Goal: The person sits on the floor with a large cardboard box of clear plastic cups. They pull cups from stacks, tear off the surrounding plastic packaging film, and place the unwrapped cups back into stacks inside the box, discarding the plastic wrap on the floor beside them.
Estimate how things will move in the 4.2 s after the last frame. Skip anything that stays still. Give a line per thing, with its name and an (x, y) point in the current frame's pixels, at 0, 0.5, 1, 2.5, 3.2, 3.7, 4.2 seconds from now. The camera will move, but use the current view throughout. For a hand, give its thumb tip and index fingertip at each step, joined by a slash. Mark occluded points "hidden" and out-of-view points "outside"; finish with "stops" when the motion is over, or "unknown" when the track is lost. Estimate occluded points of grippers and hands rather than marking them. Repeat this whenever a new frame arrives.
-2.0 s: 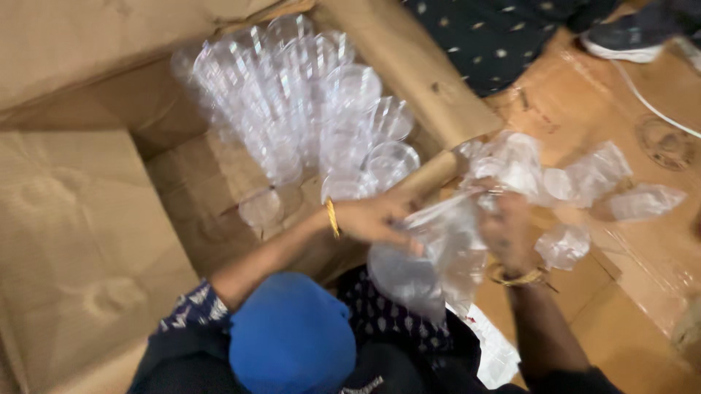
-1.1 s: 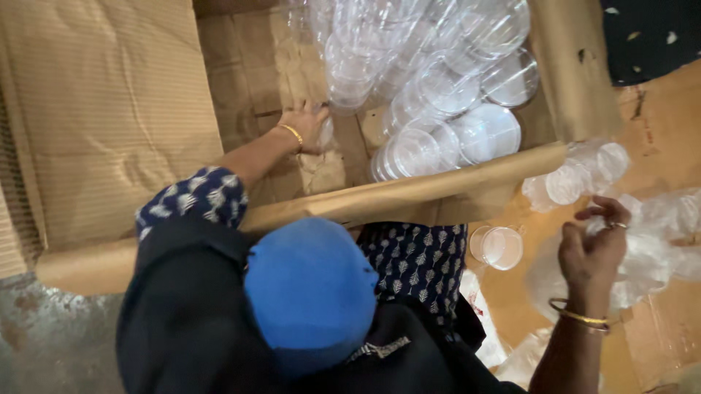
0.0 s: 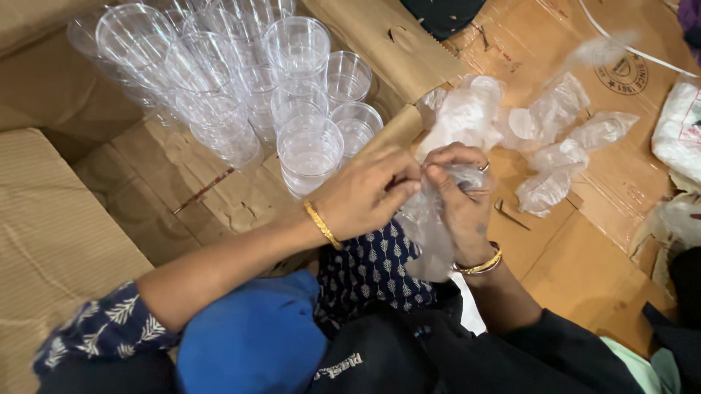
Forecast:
clear plastic cup: (310, 147) (310, 147) (310, 147) (306, 150) (317, 164) (325, 166) (419, 237)
thin clear plastic bag: (429, 224) (436, 202) (419, 201) (316, 129) (327, 159) (343, 166) (434, 226)
left hand: (425, 191)/(417, 173) (422, 194)/(426, 175) (401, 199)/(409, 172) (275, 149)/(269, 141) (272, 160)/(290, 131) (270, 169)/(301, 131) (418, 260)/(443, 220)
right hand: (432, 168)/(443, 160) (422, 156)/(432, 155) (428, 139)/(410, 152) (356, 154)/(362, 155) (354, 177)/(357, 155) (387, 187)/(391, 160) (441, 188)/(437, 176)

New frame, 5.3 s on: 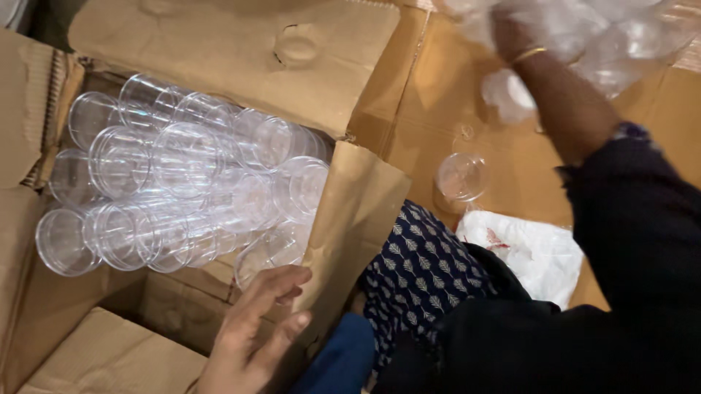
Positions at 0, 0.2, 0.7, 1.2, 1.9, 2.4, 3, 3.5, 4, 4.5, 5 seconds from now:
clear plastic cup: (460, 181) (460, 181) (453, 204) (440, 244) (260, 227) (269, 232) (258, 253) stops
thin clear plastic bag: hidden hidden (568, 107) (519, 210) (415, 250) (411, 264) (400, 302) (386, 316) (366, 280) (368, 270) (365, 289)
thin clear plastic bag: hidden hidden hidden (571, 223) (511, 242) (510, 264) (493, 300) (473, 297) (411, 201) (467, 238) (473, 232)
left hand: (304, 315)/(304, 273) (318, 327)/(322, 285) (330, 326)/(332, 277) (375, 304)/(322, 214) (239, 231)/(232, 207) (288, 212)/(245, 184) (386, 274)/(370, 251) (361, 312)/(345, 294) (346, 308)/(342, 303) (357, 319)/(349, 311) (342, 274)/(345, 281)
right hand: (484, 19)/(492, 25) (480, 71)/(489, 71) (516, 136)/(522, 103) (480, 288)/(442, 174) (419, 195)/(406, 179) (426, 234)/(413, 184) (399, 276)/(410, 213) (366, 262)/(370, 254) (374, 271)/(399, 234) (383, 247)/(382, 245) (380, 247)/(378, 248)

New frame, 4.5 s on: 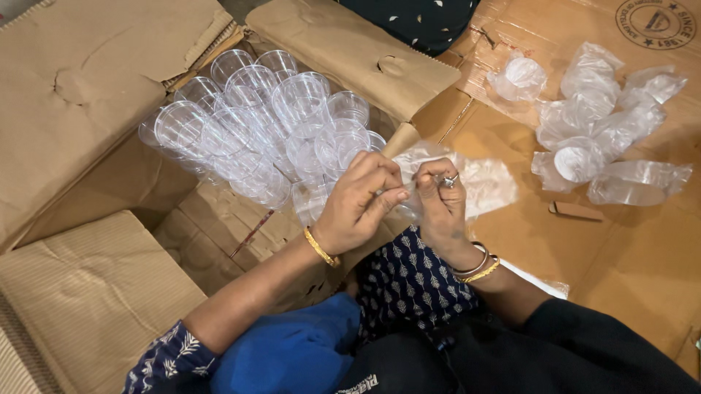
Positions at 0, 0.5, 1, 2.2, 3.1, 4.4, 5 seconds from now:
thin clear plastic bag: (414, 181) (401, 206) (406, 204) (412, 186) (408, 195) (401, 212) (404, 180)
thin clear plastic bag: (485, 184) (492, 174) (500, 162) (484, 163) (474, 131) (483, 160) (484, 163)
left hand: (403, 196)/(398, 191) (389, 188)/(385, 200) (391, 185)/(397, 183) (393, 187)/(391, 187) (382, 181)/(379, 185) (385, 197)/(390, 184) (389, 197)/(389, 192)
right hand: (424, 178)/(421, 182) (427, 168)/(421, 176) (411, 191)/(429, 168) (446, 183)/(448, 179) (422, 183)/(447, 171) (413, 186)/(426, 172) (410, 186)/(414, 185)

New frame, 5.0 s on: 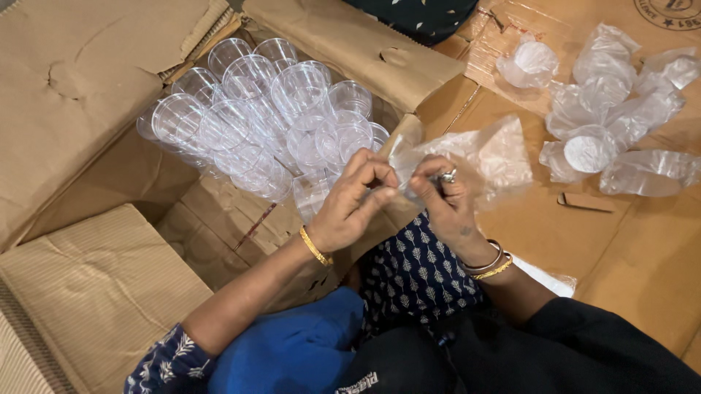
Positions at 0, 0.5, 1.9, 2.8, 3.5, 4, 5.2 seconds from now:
thin clear plastic bag: (407, 175) (410, 179) (353, 260) (321, 261) (332, 271) (326, 267) (334, 266)
thin clear plastic bag: (491, 156) (488, 169) (445, 245) (333, 213) (395, 213) (384, 236) (368, 211)
left hand: (391, 194)/(391, 187) (393, 200)/(393, 180) (357, 302)/(346, 289) (308, 289)/(303, 279) (308, 286)/(317, 289) (324, 296)/(314, 284) (313, 275)/(318, 274)
right hand: (413, 180)/(417, 180) (419, 185)/(429, 169) (373, 249)/(373, 246) (349, 255)/(364, 233) (346, 249)/(358, 241) (347, 255)/(348, 250) (359, 242)/(360, 242)

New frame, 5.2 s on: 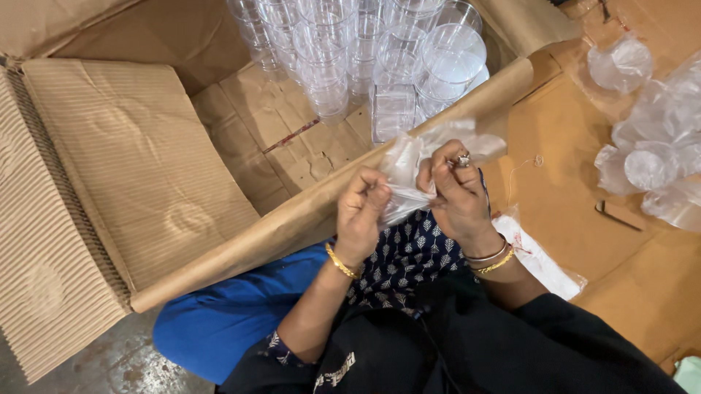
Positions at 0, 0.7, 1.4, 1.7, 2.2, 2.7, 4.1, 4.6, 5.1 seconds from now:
clear plastic cup: (453, 55) (453, 55) (453, 55) (453, 55) (458, 68) (465, 237) hidden hidden hidden
thin clear plastic bag: (405, 184) (410, 195) (433, 208) (451, 119) (448, 95) (464, 220) hidden hidden hidden
thin clear plastic bag: (466, 137) (497, 150) (532, 159) (604, 149) (587, 130) (567, 108) (514, 193) (446, 204) (438, 178)
left hand: (382, 186)/(384, 188) (399, 194)/(401, 191) (383, 177)/(382, 193) (407, 96)/(401, 87) (430, 76)/(415, 64) (432, 226)/(460, 188) (463, 199)/(469, 189) (438, 206)/(436, 202) (423, 192)/(421, 192)
right hand: (443, 166)/(440, 168) (425, 187)/(429, 179) (502, 198)/(533, 207) (513, 106)/(519, 116) (503, 77)/(498, 78) (509, 148)/(503, 142) outside (475, 185)/(480, 169) (456, 188)/(477, 183)

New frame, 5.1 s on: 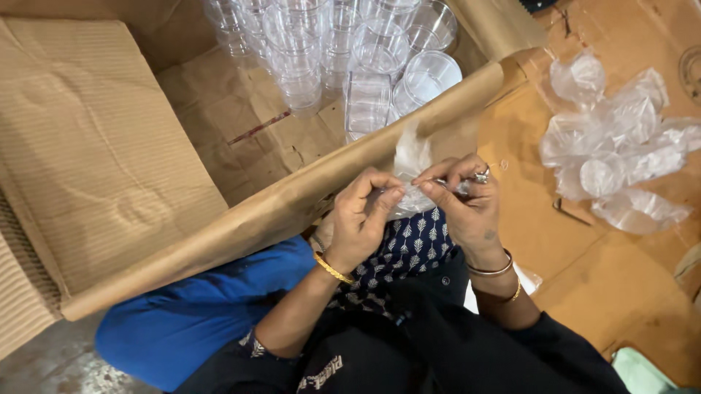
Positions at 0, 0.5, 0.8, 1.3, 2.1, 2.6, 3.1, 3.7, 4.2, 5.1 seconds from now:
thin clear plastic bag: (412, 175) (401, 216) (408, 218) (419, 141) (411, 114) (494, 161) hidden hidden hidden hidden
clear plastic cup: (429, 81) (429, 81) (429, 81) (429, 81) (408, 92) (487, 161) hidden hidden hidden hidden
bunch of flat whitish plastic bags: hidden hidden hidden hidden hidden hidden (486, 270) (478, 267) (497, 234) (419, 225)
left hand: (396, 189)/(395, 189) (396, 203)/(394, 201) (378, 184)/(378, 182) (343, 119)/(343, 109) (361, 75)/(374, 75) (392, 168)/(397, 155) (345, 196)/(347, 190) (364, 226)/(366, 223) (436, 254)/(428, 211) (396, 233)/(401, 213)
right hand: (429, 186)/(450, 182) (425, 170)/(421, 182) (460, 173)/(463, 182) (433, 82)/(449, 87) (434, 70)/(431, 76) (545, 159)/(548, 167) (571, 202)/(571, 196) (470, 278)/(474, 264) (522, 232)/(526, 228) (433, 206)/(426, 197)

